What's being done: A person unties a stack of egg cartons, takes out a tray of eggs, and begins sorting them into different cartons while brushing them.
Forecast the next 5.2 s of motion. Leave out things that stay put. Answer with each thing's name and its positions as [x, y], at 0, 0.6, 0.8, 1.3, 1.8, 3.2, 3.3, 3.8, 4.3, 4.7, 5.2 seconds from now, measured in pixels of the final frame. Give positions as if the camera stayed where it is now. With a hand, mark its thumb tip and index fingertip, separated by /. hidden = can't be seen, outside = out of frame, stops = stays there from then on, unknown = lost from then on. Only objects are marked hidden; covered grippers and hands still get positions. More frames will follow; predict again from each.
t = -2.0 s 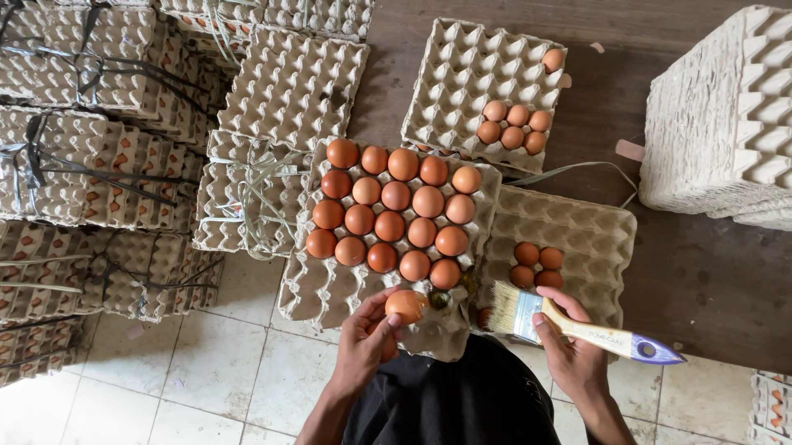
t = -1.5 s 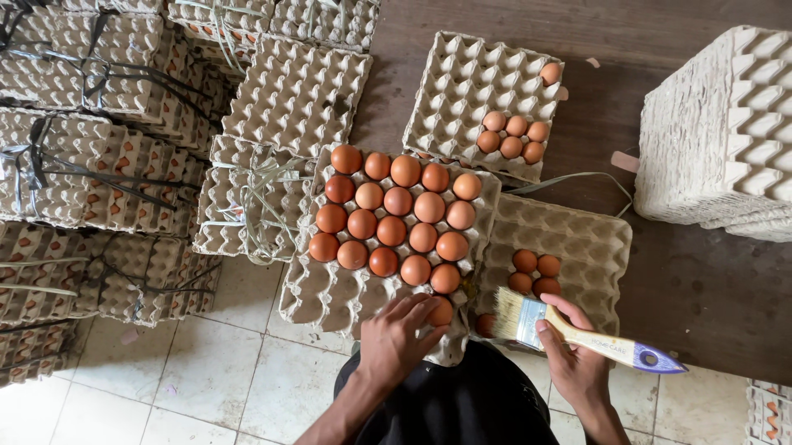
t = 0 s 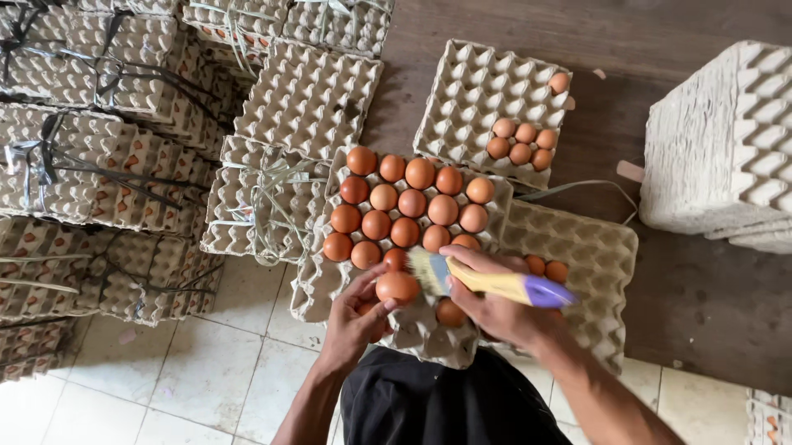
paintbrush with purple-tipped handle: [489, 282] [646, 322] [702, 364] [724, 406] [656, 328] [633, 323] stops
brown egg: [396, 288] [502, 282] [559, 251] [547, 245] [539, 241] stops
handful of brown eggs: [351, 230] [351, 230] [351, 230] [351, 230] [351, 230] [348, 225] [347, 226] [330, 205] [359, 222] [566, 328] [519, 317]
handful of brown eggs: hidden hidden hidden hidden hidden hidden hidden [383, 206] [560, 304] [588, 326] [576, 312]
left hand: [399, 308]/[396, 274] [487, 279]/[500, 282] [564, 271]/[553, 244] [591, 260]/[585, 224] [600, 309]/[598, 307] [324, 259]/[338, 240] [331, 261]/[336, 245] [349, 227]/[333, 195] [389, 242]/[356, 204] [577, 363]/[582, 339] [531, 321]/[515, 305]
right hand: [452, 290]/[442, 263] [596, 308]/[598, 282] [661, 344]/[676, 325] [690, 384]/[694, 368] [643, 339]/[639, 334] [380, 260]/[379, 262] [361, 275]/[365, 252] [359, 225]/[381, 194] [541, 311]/[584, 291] [578, 331]/[597, 318] [586, 305]/[585, 304]

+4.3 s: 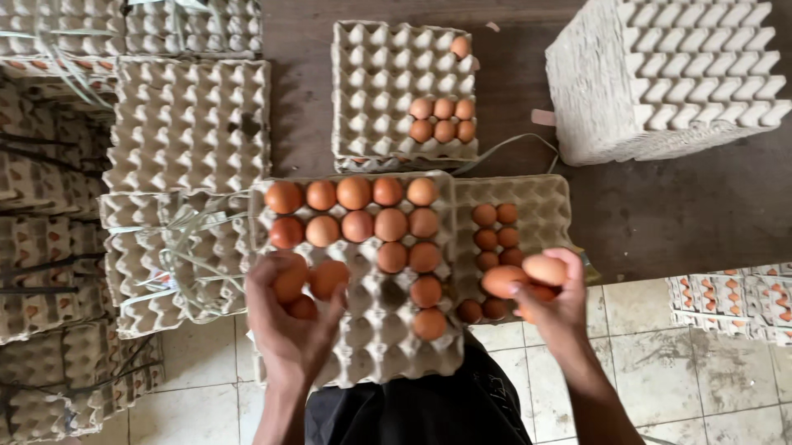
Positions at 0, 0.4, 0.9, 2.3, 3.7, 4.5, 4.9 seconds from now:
handful of brown eggs: [306, 286] [534, 295] [487, 292] hidden hidden hidden hidden
handful of brown eggs: [526, 282] [546, 280] [532, 269] hidden hidden hidden hidden
handful of brown eggs: hidden hidden hidden [446, 254] [536, 201] [504, 198] [508, 187]
handful of brown eggs: hidden hidden hidden [382, 267] [393, 177] [456, 223] [464, 207]
left hand: [347, 293]/[296, 269] [552, 325]/[550, 301] [497, 293]/[479, 282] [383, 271]/[386, 253] [400, 213]/[419, 177] [480, 227]/[468, 222] [479, 203]/[477, 194]
right hand: [511, 295]/[542, 262] [540, 288]/[551, 269] [539, 260]/[537, 259] [458, 255]/[447, 235] [528, 210]/[547, 180] [504, 211]/[507, 193] [505, 201]/[499, 183]

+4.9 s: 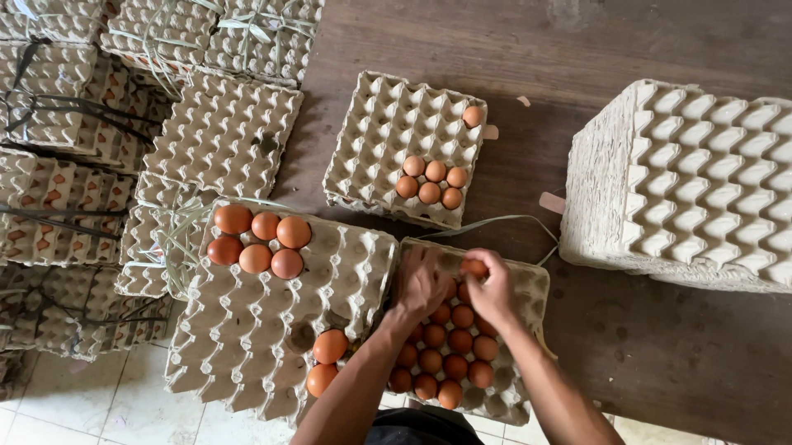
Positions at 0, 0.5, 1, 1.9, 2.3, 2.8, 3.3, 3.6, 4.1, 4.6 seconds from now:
handful of brown eggs: [240, 231] [240, 231] [240, 231] [236, 218] [217, 205] [240, 215] [450, 395] [484, 391] [504, 343] hidden
handful of brown eggs: [278, 251] [278, 251] [278, 251] [276, 248] [270, 247] [369, 349] [523, 384] [515, 365] [519, 405] [499, 408]
left hand: [439, 275]/[441, 266] [433, 288]/[424, 280] [376, 337]/[379, 334] [233, 238]/[252, 217] [233, 233]/[236, 204] [266, 249]/[249, 210] [463, 432]/[463, 389] [481, 416]/[497, 405] [520, 347]/[516, 329] [526, 327]/[542, 305]
right hand: [465, 281]/[464, 261] [444, 266]/[443, 260] [402, 249]/[400, 243] [281, 289]/[276, 256] [245, 270]/[268, 237] [342, 359]/[383, 321] [504, 389]/[531, 376] [513, 373]/[519, 353] [515, 421]/[520, 392] [499, 429]/[503, 416]

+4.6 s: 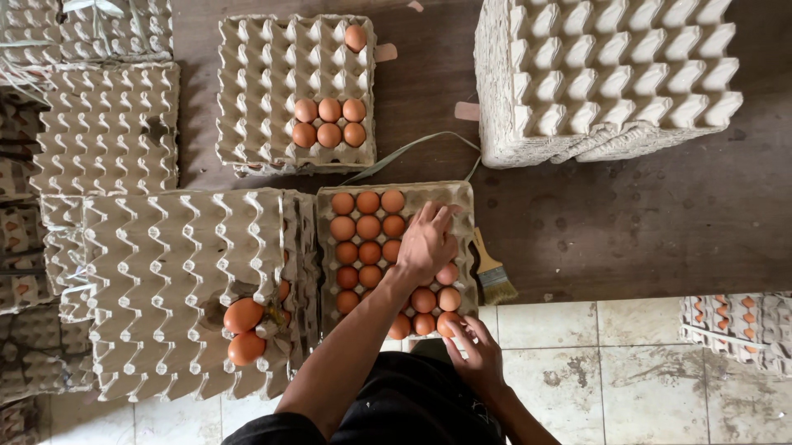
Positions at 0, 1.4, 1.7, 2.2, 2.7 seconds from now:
brown egg with a blemish: [246, 349] [270, 340] [279, 333] [246, 343] [235, 329]
left hand: [448, 241]/[459, 215] [255, 362]/[228, 359] [258, 362]/[229, 350] [186, 394]/[193, 361] [189, 381]/[171, 358]
right hand: [449, 343]/[449, 330] [297, 364]/[292, 353] [296, 366]/[288, 356] [479, 266]/[489, 246] [491, 249]/[500, 236]

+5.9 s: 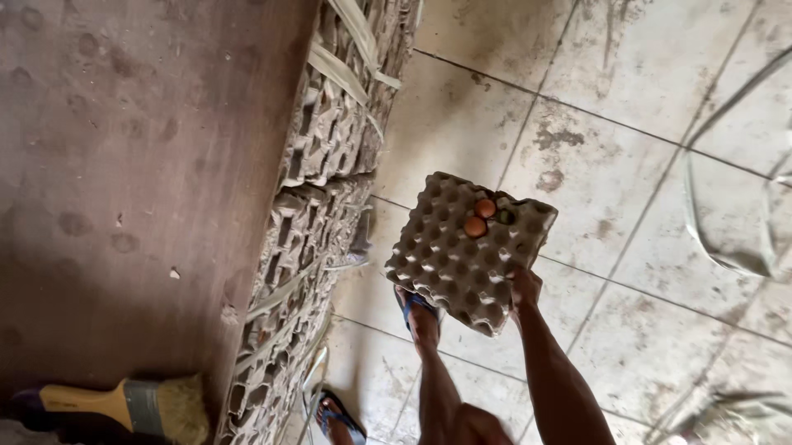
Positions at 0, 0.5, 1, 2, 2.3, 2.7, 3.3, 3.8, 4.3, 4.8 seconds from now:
paintbrush with purple-tipped handle: [105, 403] [105, 403] [105, 403] [150, 366] outside outside outside outside outside outside
stained cardboard egg tray: [470, 251] [450, 238] stops
right hand: [508, 277]/[507, 276] [483, 339]/[483, 316] outside [142, 399]/[125, 353] outside/[28, 396] outside outside outside outside outside

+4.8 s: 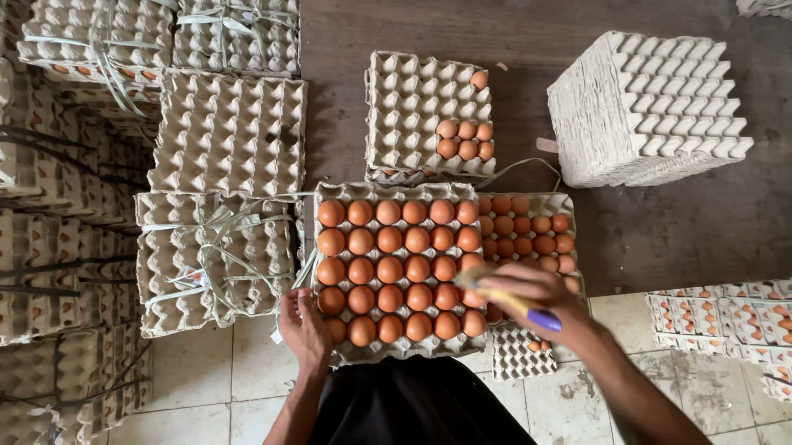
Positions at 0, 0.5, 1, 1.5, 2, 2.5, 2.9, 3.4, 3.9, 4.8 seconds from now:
paintbrush with purple-tipped handle: [507, 300] [502, 287] [490, 214] [358, 249] [336, 236] [321, 279] [314, 281] [331, 322] [361, 351] [404, 378]
left hand: [301, 299]/[311, 302] [298, 299]/[309, 301] [299, 298]/[309, 300] [298, 300]/[309, 302] [264, 322]/[277, 323] [245, 319]/[258, 322] [236, 330]/[248, 330] [220, 324]/[233, 321] [222, 319]/[237, 319] [255, 320]/[269, 318]
right hand: [497, 301]/[483, 292] [499, 292]/[484, 282] [462, 221]/[460, 217] [329, 233]/[372, 243] [336, 242]/[319, 238] [295, 271]/[306, 282] [289, 268]/[326, 286] [326, 317]/[314, 311] [331, 334]/[334, 341] [392, 383]/[377, 376]

